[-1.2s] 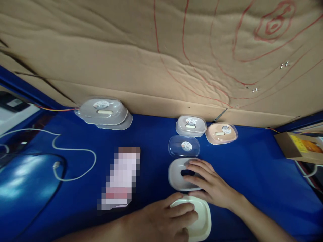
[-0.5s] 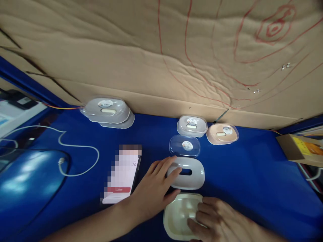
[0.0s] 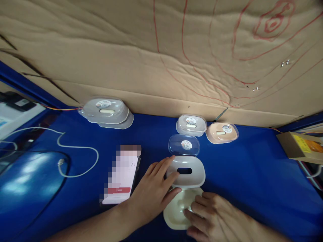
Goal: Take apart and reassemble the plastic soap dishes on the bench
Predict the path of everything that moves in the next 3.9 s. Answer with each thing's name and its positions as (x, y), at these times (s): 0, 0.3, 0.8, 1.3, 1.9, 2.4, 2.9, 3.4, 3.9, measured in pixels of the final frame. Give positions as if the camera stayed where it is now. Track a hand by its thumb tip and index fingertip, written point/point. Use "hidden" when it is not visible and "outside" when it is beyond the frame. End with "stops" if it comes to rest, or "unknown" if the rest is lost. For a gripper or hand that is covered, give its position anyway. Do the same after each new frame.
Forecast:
grey slotted soap dish tray: (186, 171) (186, 173) (187, 177) (181, 179) (183, 179) (181, 177) (182, 186) stops
cream soap dish base: (183, 208) (181, 198) (180, 199) (179, 178) (180, 177) (180, 176) (181, 184) stops
left hand: (177, 186)/(179, 175) (176, 187)/(178, 176) (178, 208)/(189, 177) (160, 190)/(155, 160) (182, 201)/(188, 171) (175, 195)/(180, 167) (177, 206)/(182, 169) stops
right hand: (185, 230)/(185, 214) (194, 210)/(184, 203) (196, 195)/(187, 190) (195, 193)/(185, 190) (194, 194)/(184, 190) (193, 193)/(182, 189) (191, 206)/(183, 184) (191, 205)/(183, 177) (191, 201)/(184, 178)

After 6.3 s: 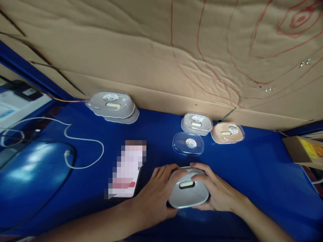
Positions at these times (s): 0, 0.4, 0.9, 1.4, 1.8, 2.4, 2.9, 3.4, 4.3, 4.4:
grey slotted soap dish tray: (188, 188) (187, 186) (187, 188) (186, 186) (186, 183) (187, 176) (187, 178) (187, 178) (182, 172) (178, 162)
clear soap dish lid with sticker: (188, 144) (188, 144) (188, 144) (188, 144) (194, 149) (188, 173) (188, 176) (187, 177) (183, 170) (178, 160)
left hand: (171, 206)/(187, 174) (171, 208)/(186, 171) (171, 209)/(185, 173) (169, 207)/(183, 171) (168, 201)/(183, 167) (173, 188)/(177, 158) (169, 191)/(183, 160) (185, 200)/(184, 161) (171, 186)/(179, 166) (168, 174)/(175, 157)
right hand: (195, 204)/(190, 180) (195, 207)/(186, 168) (195, 211)/(185, 171) (197, 191)/(191, 160) (202, 165)/(198, 154) (200, 191)/(195, 174) (195, 194)/(188, 180) (196, 196)/(188, 180) (197, 193)/(191, 172) (200, 185)/(194, 169)

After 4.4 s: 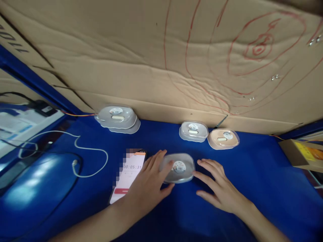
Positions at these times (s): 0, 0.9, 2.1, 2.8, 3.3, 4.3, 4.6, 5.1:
grey slotted soap dish tray: (177, 169) (161, 132) stops
clear soap dish lid with sticker: (177, 167) (161, 130) stops
grey slotted soap dish tray: (193, 132) (193, 132) (190, 184) (191, 188) (191, 189) (192, 163) (192, 163) (195, 159)
cream soap dish base: hidden hidden (188, 182) (189, 186) (190, 188) (194, 203) (194, 204) (190, 188)
clear soap dish lid with sticker: (193, 130) (193, 130) (204, 159) (192, 145) (193, 138) stops
left hand: (167, 180)/(174, 163) (181, 200)/(192, 179) (180, 204)/(186, 171) (179, 206)/(186, 173) (182, 209)/(186, 173) (188, 235)/(193, 193) (187, 234)/(197, 201) (184, 206)/(184, 193)
right hand: (199, 190)/(192, 174) (199, 150)/(202, 133) (206, 170)/(206, 154) (198, 173)/(193, 153) (196, 210)/(187, 185) (201, 184)/(197, 160) (215, 180)/(206, 177) (203, 175)/(198, 166)

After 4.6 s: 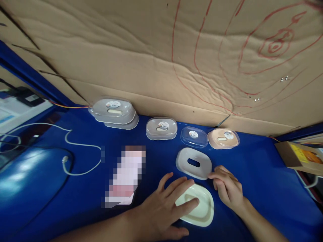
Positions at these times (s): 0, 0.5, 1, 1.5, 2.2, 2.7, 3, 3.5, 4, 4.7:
grey slotted soap dish tray: (194, 163) (196, 159) (189, 182) (189, 183) (187, 185) (188, 184) (187, 184) (187, 183) (187, 180) (186, 174)
cream soap dish base: (194, 204) (190, 188) (188, 180) (187, 180) (185, 183) hidden hidden hidden hidden hidden
clear soap dish lid with sticker: (194, 136) (194, 136) (194, 136) (194, 136) (196, 150) (189, 178) (187, 182) (187, 181) (187, 178) (186, 172)
left hand: (186, 235)/(198, 202) (184, 206)/(183, 193) (178, 196)/(187, 175) (178, 196)/(186, 175) (172, 200)/(186, 172) (174, 200)/(181, 165) (176, 200)/(185, 167) (174, 197)/(185, 168) (175, 191)/(185, 166) (175, 185)/(182, 163)
right hand: (217, 181)/(208, 177) (203, 175)/(199, 165) (195, 198)/(193, 187) (200, 171)/(194, 157) (204, 164)/(201, 150) (203, 191)/(196, 178) (201, 199)/(193, 187) (193, 199)/(192, 187) (194, 200)/(195, 184) (193, 193)/(190, 169)

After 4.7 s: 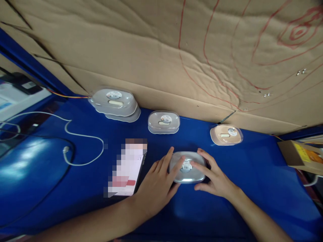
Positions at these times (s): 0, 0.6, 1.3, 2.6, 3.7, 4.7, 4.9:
grey slotted soap dish tray: (187, 169) (187, 169) (185, 169) (197, 126) stops
clear soap dish lid with sticker: (187, 167) (187, 167) (185, 166) (197, 123) stops
peach slotted soap dish tray: (226, 136) (226, 136) (226, 136) (204, 171) (199, 202) (199, 185) (208, 176)
clear soap dish lid with sticker: (228, 133) (228, 133) (228, 133) (206, 169) (202, 153) (206, 146) (206, 146)
left hand: (176, 179)/(184, 157) (181, 182)/(183, 158) (175, 180)/(181, 157) (181, 191)/(188, 162) (184, 219)/(195, 186) (178, 204)/(194, 174) (178, 200)/(192, 173)
right hand: (194, 187)/(192, 164) (194, 184)/(192, 163) (194, 182)/(191, 163) (207, 186)/(203, 163) (203, 165)/(204, 151) (202, 205)/(195, 176) (209, 193)/(205, 170)

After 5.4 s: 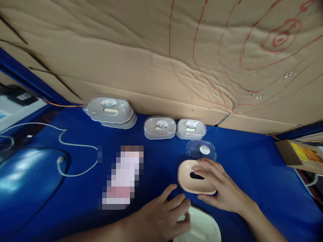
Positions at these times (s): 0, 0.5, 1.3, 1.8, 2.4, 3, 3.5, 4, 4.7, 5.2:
peach slotted soap dish tray: (197, 177) (195, 176) (194, 176) (199, 196) (194, 201) (183, 177) (181, 175) (184, 177) (183, 177) (185, 182)
pale green soap dish base: (198, 227) (194, 220) (193, 217) (189, 216) (182, 224) (183, 175) (181, 173) hidden hidden hidden
clear soap dish lid with sticker: (201, 151) (201, 151) (201, 151) (201, 151) (201, 151) (201, 151) (197, 158) (184, 176) (184, 175) (186, 182)
left hand: outside/(189, 221) outside/(183, 215) outside/(200, 212) (188, 237)/(204, 227) (180, 227)/(194, 202) (177, 194)/(185, 173) (171, 189)/(181, 167) (174, 192)/(181, 164) (176, 193)/(181, 165) (181, 200)/(186, 171)
right hand: (200, 194)/(194, 174) (199, 195)/(193, 172) (197, 194)/(191, 186) (208, 226)/(196, 218) (196, 228)/(187, 221) (201, 182)/(196, 167) (208, 171)/(205, 157) (196, 189)/(189, 183) (199, 194)/(184, 190) (196, 202)/(187, 192)

